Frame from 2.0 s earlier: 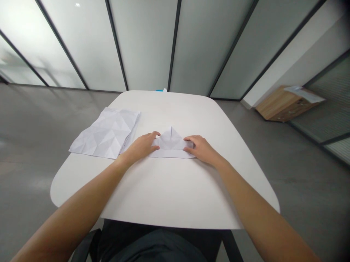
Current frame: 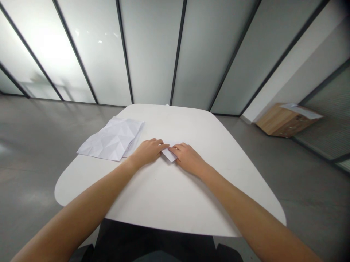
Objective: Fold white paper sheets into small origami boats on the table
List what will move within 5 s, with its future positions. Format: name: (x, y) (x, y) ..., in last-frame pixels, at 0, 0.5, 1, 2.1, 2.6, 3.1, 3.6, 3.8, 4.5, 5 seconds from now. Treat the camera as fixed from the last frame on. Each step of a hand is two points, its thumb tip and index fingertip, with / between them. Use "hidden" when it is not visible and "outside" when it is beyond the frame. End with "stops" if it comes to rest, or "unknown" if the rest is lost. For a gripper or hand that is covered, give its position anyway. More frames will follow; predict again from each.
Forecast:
folded white origami paper: (170, 154) (170, 153) (171, 153) (170, 153) (172, 146) (171, 142) (171, 143) (171, 143) (171, 143) (174, 140)
left hand: (160, 151)/(168, 148) (162, 150)/(167, 149) (162, 150)/(166, 149) (160, 149)/(165, 149) (157, 146)/(156, 147) (156, 145)/(160, 135) (160, 147)/(167, 146) (162, 148)/(164, 145) (163, 147)/(163, 144) (167, 145)/(170, 142)
right hand: (178, 156)/(169, 150) (175, 156)/(171, 148) (174, 155)/(171, 148) (176, 153)/(173, 149) (187, 149)/(186, 150) (186, 148)/(184, 138) (183, 149)/(175, 147) (181, 149)/(176, 147) (180, 151)/(180, 148) (181, 141)/(194, 126)

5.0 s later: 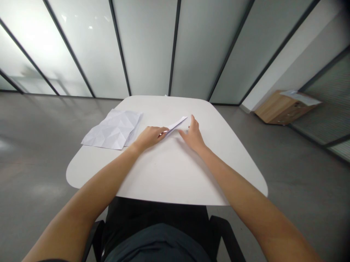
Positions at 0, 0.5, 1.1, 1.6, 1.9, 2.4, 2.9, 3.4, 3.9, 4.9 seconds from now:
folded white origami paper: (172, 129) (175, 127) (170, 131) (168, 133) (169, 133) (169, 132) (170, 133) (169, 136) stops
left hand: (166, 133)/(168, 131) (169, 134)/(172, 128) (163, 133)/(165, 123) (162, 131)/(166, 129) (161, 133)/(166, 125) (159, 129)/(164, 123) (164, 130)/(166, 126) (162, 136)/(166, 129) (165, 140)/(168, 139) (171, 142)/(169, 138)
right hand: (179, 130)/(191, 115) (176, 127)/(183, 122) (176, 135)/(175, 126) (179, 132)/(173, 131) (181, 131)/(173, 128) (180, 131)/(174, 125) (181, 128)/(176, 129) (177, 136)/(175, 130) (177, 140)/(171, 133) (177, 141)/(174, 138)

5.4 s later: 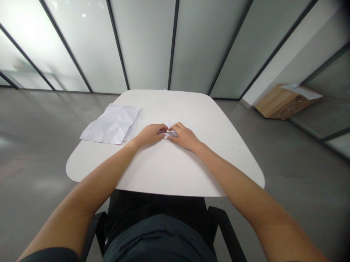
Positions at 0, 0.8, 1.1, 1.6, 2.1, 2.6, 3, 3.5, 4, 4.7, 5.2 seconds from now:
folded white origami paper: (168, 133) (169, 132) (169, 130) (170, 132) (168, 135) (168, 140) (165, 140) (165, 141) (164, 141) (167, 139) (168, 132)
left hand: (164, 135)/(168, 131) (166, 135)/(168, 135) (165, 133)/(168, 134) (166, 138)/(169, 135) (165, 130)/(171, 128) (163, 133)/(165, 133) (166, 130)/(164, 133) (166, 131)/(165, 132) (166, 132)/(168, 130) (165, 129)/(165, 127) (158, 129)/(160, 124)
right hand: (168, 138)/(169, 132) (172, 141)/(169, 137) (171, 136)/(169, 136) (173, 129)/(173, 130) (177, 125)/(175, 123) (172, 134)/(169, 130) (168, 138)/(167, 129) (171, 131)/(167, 127) (170, 133)/(165, 130) (173, 132)/(173, 127) (177, 130)/(175, 126)

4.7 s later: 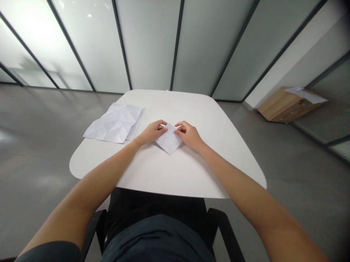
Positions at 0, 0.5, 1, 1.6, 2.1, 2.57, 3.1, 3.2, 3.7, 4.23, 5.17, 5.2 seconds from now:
folded white origami paper: (169, 139) (170, 133) (170, 134) (169, 137) (170, 135) (170, 137) (173, 136) (172, 135) (170, 134) (166, 133) stops
left hand: (167, 130)/(167, 128) (161, 129)/(162, 124) (162, 135)/(163, 130) (156, 134)/(161, 134) (163, 136)/(160, 136) (167, 139)/(168, 139) (169, 146)/(166, 138) (167, 145)/(164, 137) (167, 144)/(164, 137) (154, 134)/(153, 135) (157, 134)/(155, 127) (157, 134)/(155, 126)
right hand: (175, 132)/(175, 127) (180, 131)/(178, 127) (181, 133)/(179, 132) (183, 136)/(180, 136) (184, 136)/(180, 138) (170, 140)/(172, 136) (176, 142)/(177, 133) (177, 141)/(177, 133) (174, 135)/(179, 132) (177, 133)/(179, 133) (178, 132)/(178, 127) (178, 131)/(178, 127)

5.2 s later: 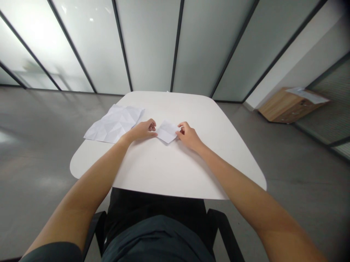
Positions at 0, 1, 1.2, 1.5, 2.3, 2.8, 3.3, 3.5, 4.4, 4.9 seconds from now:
left hand: (156, 135)/(154, 128) (156, 131)/(159, 133) (157, 135)/(162, 134) (160, 136)/(163, 135) (161, 137)/(163, 135) (162, 138)/(164, 135) (160, 133)/(160, 132) (160, 130)/(160, 129) (162, 132)/(165, 131) (165, 133)/(168, 131)
right hand: (177, 132)/(177, 128) (182, 134)/(177, 134) (178, 137)/(175, 135) (173, 141)/(171, 135) (178, 137)/(172, 133) (176, 138)/(173, 136) (180, 136)/(178, 137) (179, 133)/(178, 135) (177, 134)/(174, 134) (171, 134)/(170, 131)

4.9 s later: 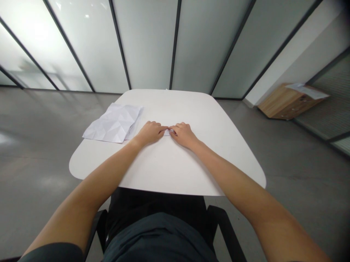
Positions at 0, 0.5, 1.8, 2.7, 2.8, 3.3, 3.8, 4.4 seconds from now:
right hand: (171, 132)/(169, 129) (169, 133)/(169, 130) (170, 133)/(170, 128) (183, 134)/(178, 134) (184, 134)/(179, 134) (179, 136)/(178, 133) (178, 133)/(178, 132) (172, 131)/(169, 127)

